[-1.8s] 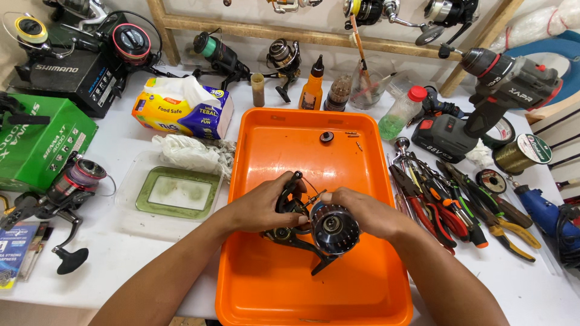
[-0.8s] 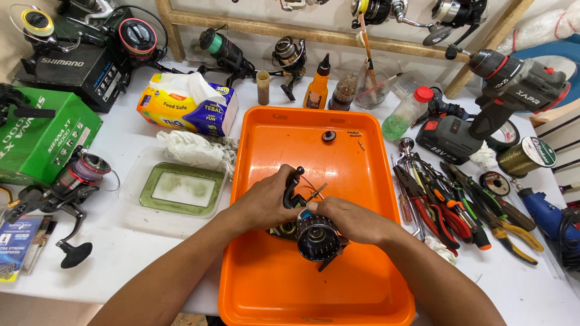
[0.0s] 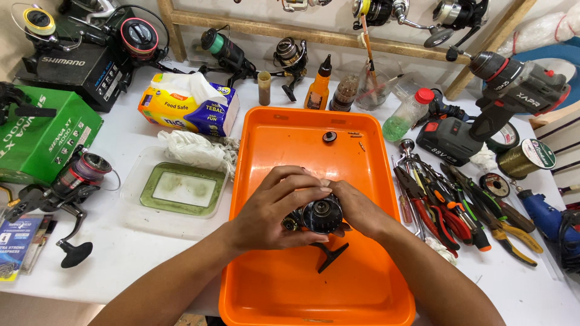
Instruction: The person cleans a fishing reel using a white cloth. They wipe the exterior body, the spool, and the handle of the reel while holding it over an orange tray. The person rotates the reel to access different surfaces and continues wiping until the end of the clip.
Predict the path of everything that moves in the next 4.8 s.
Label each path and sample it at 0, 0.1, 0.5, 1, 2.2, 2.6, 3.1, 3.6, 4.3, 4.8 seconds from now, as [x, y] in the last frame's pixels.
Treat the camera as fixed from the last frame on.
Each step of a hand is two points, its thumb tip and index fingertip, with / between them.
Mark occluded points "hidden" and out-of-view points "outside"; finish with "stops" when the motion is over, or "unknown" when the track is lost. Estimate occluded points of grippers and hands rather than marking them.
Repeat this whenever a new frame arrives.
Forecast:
reel spool with blue line: [322, 214] [320, 215] [313, 213] [312, 200] [305, 251] [306, 246] [275, 193] [284, 190] [304, 199] [295, 197]
small white wiping cloth: [439, 249] [439, 249] [439, 249] [439, 249] [439, 249] [439, 249] [439, 249] [437, 250] [345, 203] [328, 198]
large crumpled white tissue: [196, 150] [196, 150] [196, 150] [196, 150] [182, 139] [192, 145] stops
left hand: [331, 238]/[330, 188] [330, 240]/[324, 192] [328, 236]/[309, 191] [321, 218]/[311, 177] [301, 267]/[320, 239] [303, 264]/[322, 233] [282, 214]/[291, 167] [291, 209]/[297, 171] [308, 215]/[307, 181] [310, 217]/[307, 179]
right hand: [321, 180]/[316, 216] [322, 181]/[317, 217] [315, 185]/[318, 225] [323, 177]/[310, 203] [190, 127]/[189, 126] [229, 128]/[227, 122] [392, 206]/[400, 212] [446, 244]/[451, 243] [339, 213]/[329, 200] [310, 196]/[305, 199]

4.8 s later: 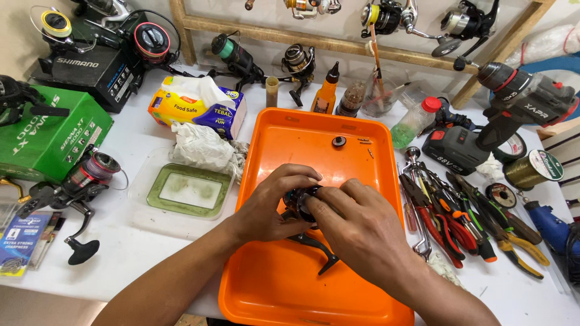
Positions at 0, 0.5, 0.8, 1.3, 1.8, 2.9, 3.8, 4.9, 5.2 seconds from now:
reel spool with blue line: [302, 202] [305, 205] [302, 204] [304, 207] [302, 202] [301, 187] [297, 174] [284, 177] [284, 182]
small white wiping cloth: [341, 204] [323, 198] [314, 195] [326, 208] [325, 196] [324, 195] [314, 188] [322, 174] [334, 171]
left hand: [315, 222]/[314, 183] [316, 229]/[319, 186] [316, 231]/[321, 183] [315, 234]/[325, 182] [303, 222]/[313, 183] [313, 201]/[308, 177] [286, 204]/[280, 135] [285, 190]/[286, 154] [277, 196]/[289, 160]
right hand: [316, 201]/[312, 204] [323, 202]/[311, 200] [311, 199]/[320, 193] [318, 201]/[318, 198] [331, 211]/[310, 200] [320, 207]/[313, 190] [307, 193]/[310, 187] [322, 191]/[313, 174] [331, 190]/[326, 172]

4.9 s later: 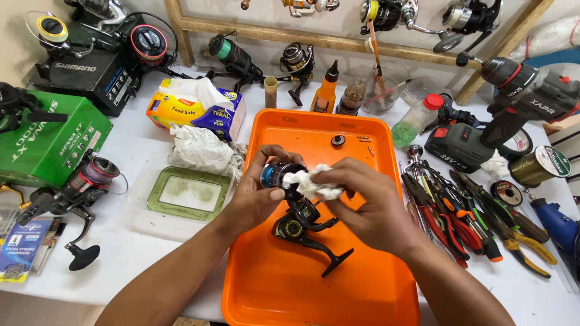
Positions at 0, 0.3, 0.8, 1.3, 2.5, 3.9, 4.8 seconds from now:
reel spool with blue line: [282, 178] [282, 184] [286, 184] [287, 190] [282, 187] [291, 189] [285, 186]
small white wiping cloth: [314, 183] [320, 180] [300, 187] [302, 198] [300, 194] [308, 193] [305, 185]
left hand: [282, 192]/[284, 155] [275, 199]/[287, 162] [287, 194]/[295, 163] [289, 183]/[300, 177] [283, 180]/[292, 171] [306, 206]/[295, 174] [299, 189]/[297, 174]
right hand: [320, 193]/[310, 176] [330, 192]/[324, 174] [306, 199]/[298, 192] [310, 204]/[300, 198] [305, 196]/[294, 182] [308, 195]/[300, 191] [307, 190]/[298, 195]

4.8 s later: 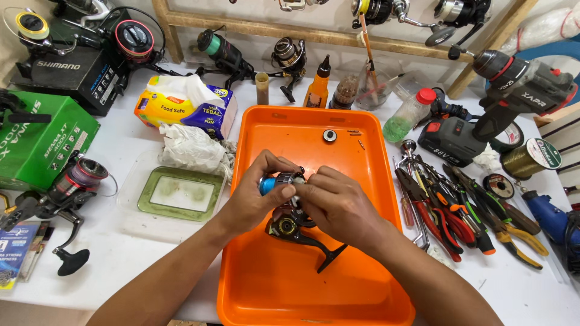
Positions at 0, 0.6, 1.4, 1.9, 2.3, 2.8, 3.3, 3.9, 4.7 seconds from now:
reel spool with blue line: [279, 186] [282, 183] [293, 184] [290, 187] [297, 197] [293, 192] [284, 187] [291, 192] [283, 189]
small white wiping cloth: [298, 184] [312, 181] [342, 173] [329, 169] [327, 175] [323, 182] [301, 191] [309, 210] [310, 190]
left hand: [293, 188]/[291, 173] [304, 207]/[292, 157] [308, 203]/[297, 162] [308, 207]/[292, 165] [312, 215]/[308, 168] [310, 211]/[293, 165] [308, 205]/[290, 160] [310, 214]/[301, 173] [308, 206]/[292, 166]
right hand: [301, 190]/[291, 194] [327, 181]/[311, 173] [346, 190]/[349, 168] [346, 173]/[340, 168] [325, 190]/[331, 172] [320, 189]/[322, 173] [317, 200]/[296, 186] [315, 212]/[294, 201] [314, 202]/[306, 186]

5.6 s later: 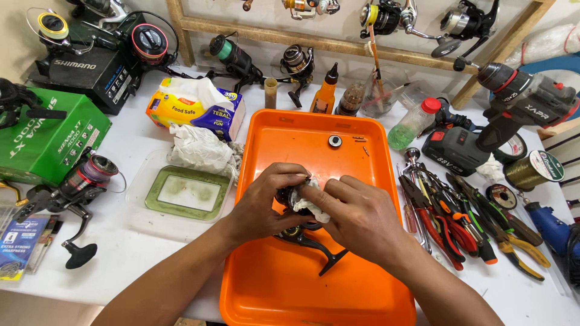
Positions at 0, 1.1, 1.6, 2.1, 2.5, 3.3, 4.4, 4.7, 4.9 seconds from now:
reel spool with blue line: [292, 193] [297, 191] [286, 189] [287, 192] [284, 194] [283, 177] [307, 208] stops
small white wiping cloth: [311, 203] [313, 195] [316, 194] [309, 201] [305, 199] [362, 154] [353, 180] [360, 176] [369, 192]
left hand: [315, 214]/[305, 176] [316, 215]/[310, 172] [307, 199]/[306, 180] [297, 197]/[297, 186] [305, 198]/[298, 178] [302, 196]/[277, 165] [324, 230]/[311, 187] [323, 228]/[312, 185] [322, 227]/[315, 182]
right hand: [317, 201]/[302, 192] [317, 204]/[303, 194] [312, 198]/[291, 182] [305, 200]/[286, 185] [310, 201]/[291, 185] [369, 152]/[364, 167] [343, 184]/[344, 182] [350, 181]/[351, 173] [360, 190]/[362, 184]

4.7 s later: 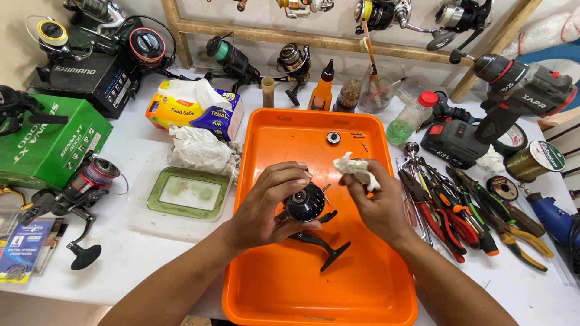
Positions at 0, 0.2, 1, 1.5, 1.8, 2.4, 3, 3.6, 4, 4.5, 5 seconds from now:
reel spool with blue line: [304, 201] [306, 199] [299, 214] [297, 224] [292, 184] [298, 194] [316, 216] [312, 203] [301, 184] [304, 190] [305, 199]
small white wiping cloth: [355, 170] [363, 185] [324, 226] [327, 231] [364, 164] [362, 190] [362, 190] [362, 190] [360, 195] [361, 171] [325, 195]
left hand: [320, 222]/[307, 180] [319, 222]/[311, 177] [307, 231]/[320, 201] [308, 210]/[318, 206] [281, 183]/[299, 161] [294, 215]/[299, 151] [301, 238]/[318, 170] [308, 230]/[320, 180] [291, 204]/[301, 162] [296, 214]/[310, 163] [316, 218]/[323, 181]
right hand: [347, 176]/[349, 168] [357, 184]/[359, 178] [334, 227]/[312, 218] [352, 230]/[314, 222] [368, 175]/[362, 163] [340, 195]/[340, 168] [310, 235]/[314, 191] [319, 225]/[323, 177] [364, 205]/[358, 186] [369, 187]/[361, 168] [325, 211]/[324, 199]

